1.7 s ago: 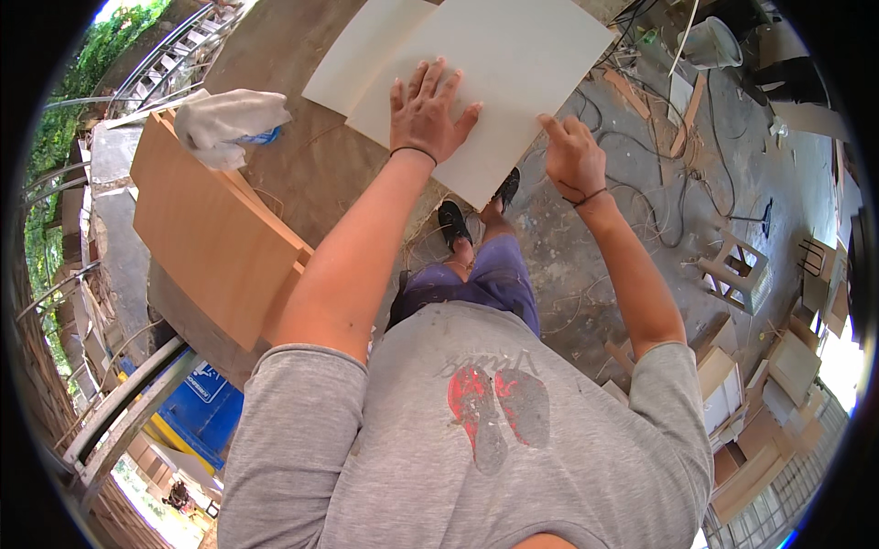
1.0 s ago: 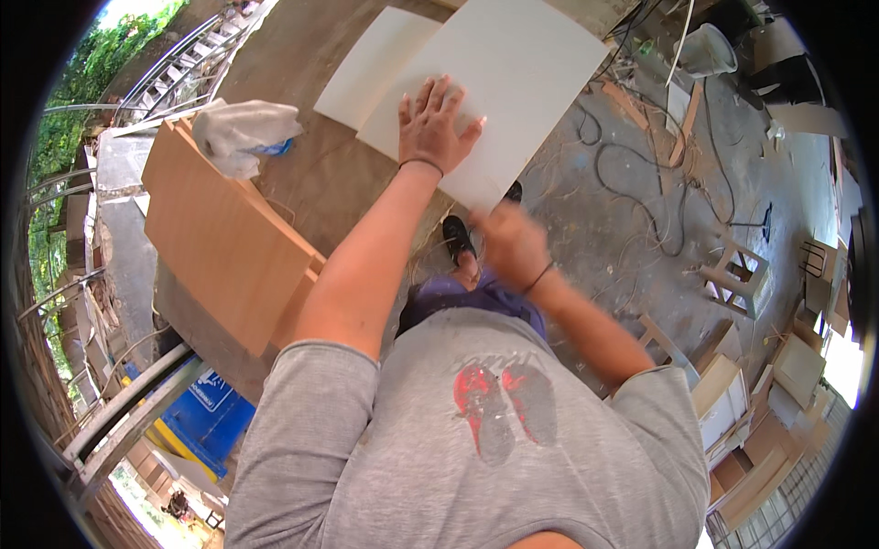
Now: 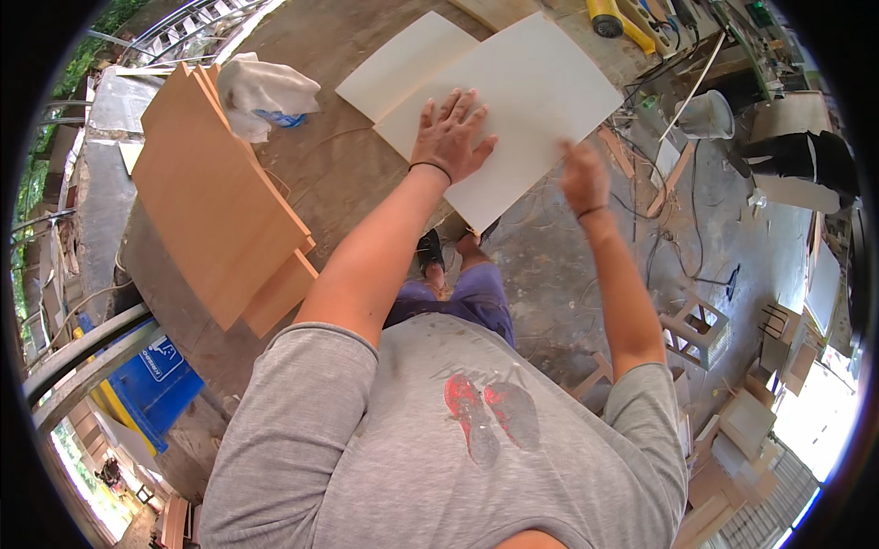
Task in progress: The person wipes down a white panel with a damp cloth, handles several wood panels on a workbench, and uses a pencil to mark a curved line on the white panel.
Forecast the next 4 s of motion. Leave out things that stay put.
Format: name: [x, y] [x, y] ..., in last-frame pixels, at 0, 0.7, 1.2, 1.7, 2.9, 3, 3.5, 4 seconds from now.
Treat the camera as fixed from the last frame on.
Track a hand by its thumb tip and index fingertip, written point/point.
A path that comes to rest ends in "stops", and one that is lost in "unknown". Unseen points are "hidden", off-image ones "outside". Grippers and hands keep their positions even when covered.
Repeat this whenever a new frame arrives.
small flat gray scraper blade: hidden hidden hidden hidden hidden hidden [550, 172] [546, 115]
left hand: [491, 139]/[481, 108] [482, 142]/[474, 111] [470, 149]/[464, 116] [474, 142]/[467, 113] [468, 138]/[464, 113] [473, 135]/[471, 112] [432, 145]/[393, 123] [493, 234]/[479, 218]
right hand: [569, 160]/[558, 140] [498, 231]/[484, 221] [557, 164]/[543, 151] [585, 134]/[577, 118] [500, 225]/[491, 214] [473, 264]/[463, 259] [540, 185]/[540, 169] [545, 133]/[543, 117]

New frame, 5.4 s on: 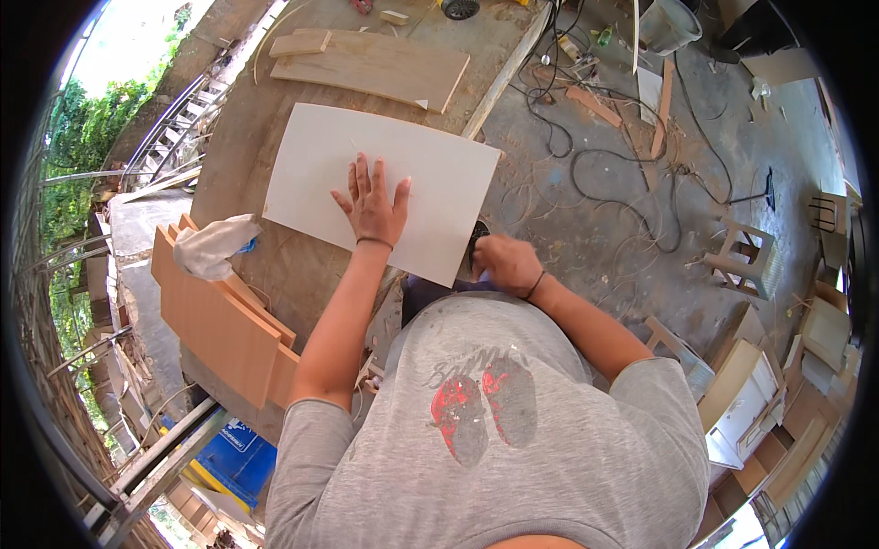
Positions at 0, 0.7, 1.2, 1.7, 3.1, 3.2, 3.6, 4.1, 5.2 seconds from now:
small flat gray scraper blade: [471, 250] hidden hidden [499, 152] [487, 163] [493, 153] [517, 126] [498, 151] [531, 180]
right hand: [484, 251]/[483, 244] [494, 226]/[483, 222] [523, 159]/[520, 156] [520, 147]/[523, 147] [499, 172]/[501, 169] [510, 158]/[512, 155] [526, 145]/[527, 143] [505, 165]/[506, 162] [530, 188]/[531, 185]

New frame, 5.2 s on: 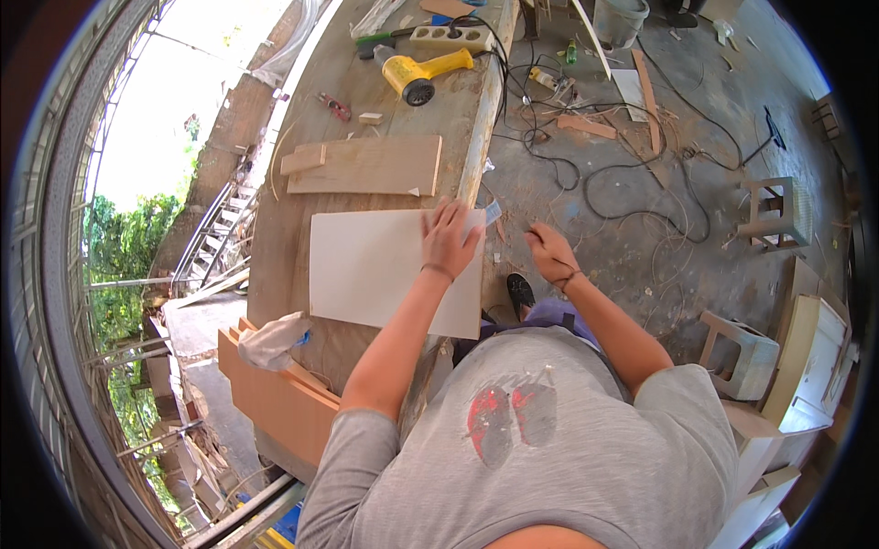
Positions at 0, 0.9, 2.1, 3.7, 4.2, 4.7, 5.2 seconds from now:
small flat gray scraper blade: [527, 229] [553, 251] hidden hidden hidden hidden hidden
left hand: [478, 227]/[466, 209] [500, 294]/[508, 266] [410, 262]/[386, 241] stops
right hand: [527, 237]/[530, 233] [546, 248]/[541, 240] [508, 228]/[492, 217] [501, 346]/[487, 342] [499, 366]/[481, 366] [500, 371]/[483, 369] [495, 325]/[484, 318]

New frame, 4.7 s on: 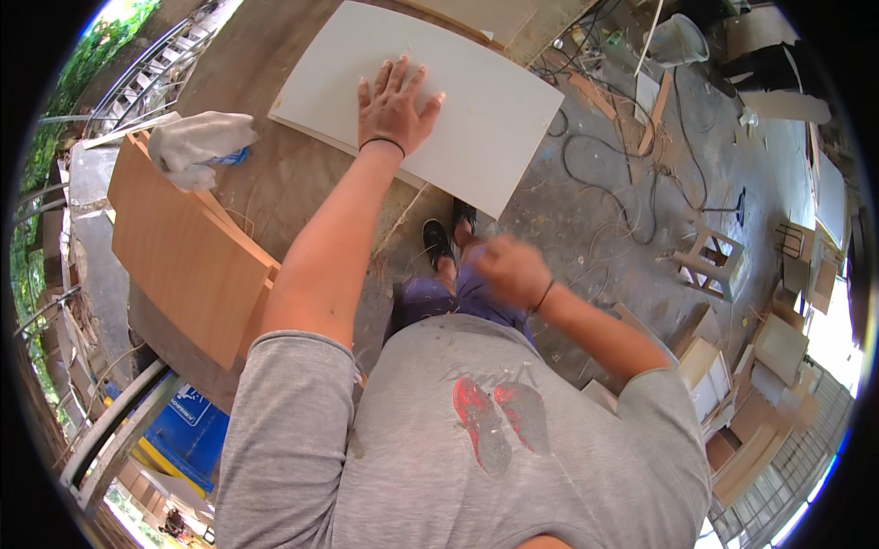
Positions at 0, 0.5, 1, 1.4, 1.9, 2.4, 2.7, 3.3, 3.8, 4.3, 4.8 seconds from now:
left hand: [437, 97]/[419, 66] [432, 97]/[418, 66] [430, 97]/[416, 68] [429, 98]/[415, 68] [431, 99]/[416, 67] [430, 99]/[415, 69] [435, 99]/[420, 66] [434, 101]/[417, 71] [437, 100]/[420, 70] [432, 100]/[417, 71] [413, 102]/[404, 82]
right hand: [490, 266]/[470, 258] [509, 210]/[500, 198] [510, 210]/[502, 199] [566, 115]/[564, 101] [476, 272]/[467, 263] [538, 165]/[517, 155] [570, 111]/[551, 96] [515, 198]/[505, 193] [490, 251]/[473, 241] [481, 262]/[463, 249] [492, 246]/[472, 236]

